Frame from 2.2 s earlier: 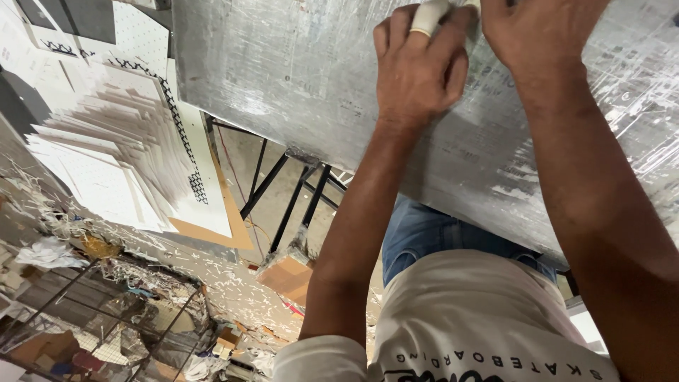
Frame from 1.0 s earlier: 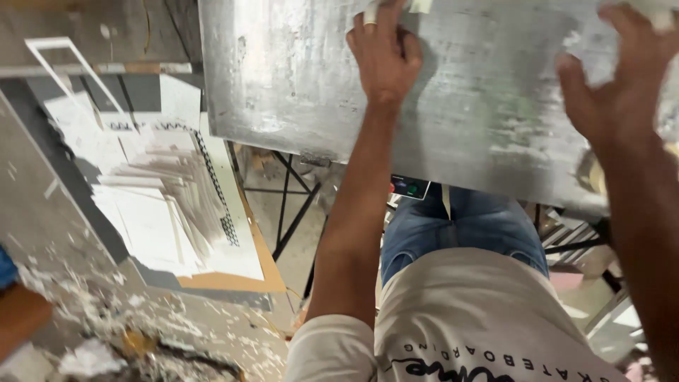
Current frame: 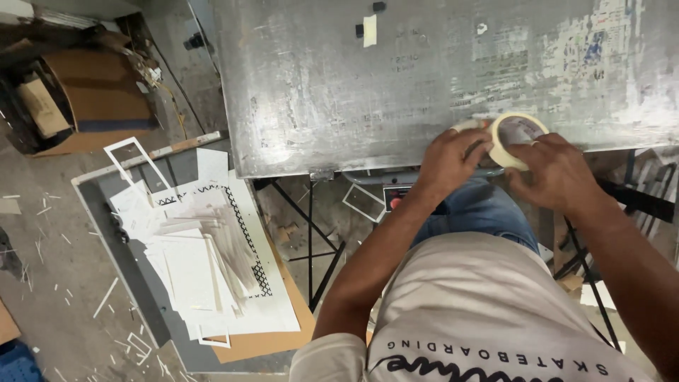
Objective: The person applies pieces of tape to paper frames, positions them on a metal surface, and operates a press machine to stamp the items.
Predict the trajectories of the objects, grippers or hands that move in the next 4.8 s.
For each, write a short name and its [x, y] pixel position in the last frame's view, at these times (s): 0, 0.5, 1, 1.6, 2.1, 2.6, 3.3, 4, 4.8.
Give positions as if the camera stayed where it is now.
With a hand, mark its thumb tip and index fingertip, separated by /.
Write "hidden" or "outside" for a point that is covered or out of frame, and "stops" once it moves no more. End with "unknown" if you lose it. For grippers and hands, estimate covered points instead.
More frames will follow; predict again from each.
roll of masking tape: [519, 140] [533, 139] [559, 153] [576, 209] hidden hidden hidden hidden hidden
short strip of masking tape: hidden [483, 145] [508, 160] [540, 175] [463, 130] [467, 137] [429, 119] [412, 77] [380, 67]
left hand: [492, 150]/[490, 131] [468, 150]/[468, 144] [507, 170]/[513, 141] [547, 197]/[545, 197] [464, 130]/[465, 124] [469, 137]/[456, 97] [427, 125]/[399, 91] [404, 86]/[405, 89] [372, 68]/[371, 77]
right hand: [511, 169]/[513, 144] [504, 154]/[501, 134] [529, 161]/[530, 155] [569, 209]/[573, 198] unknown

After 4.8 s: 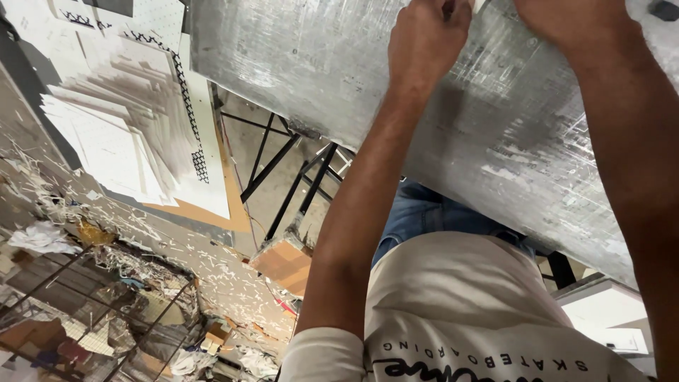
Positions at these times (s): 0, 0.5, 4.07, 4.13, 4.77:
short strip of masking tape: [478, 4] hidden [490, 2] [487, 3] outside
left hand: outside/[455, 8] outside/[451, 5] [453, 40]/outside [452, 39]/outside [457, 35]/outside

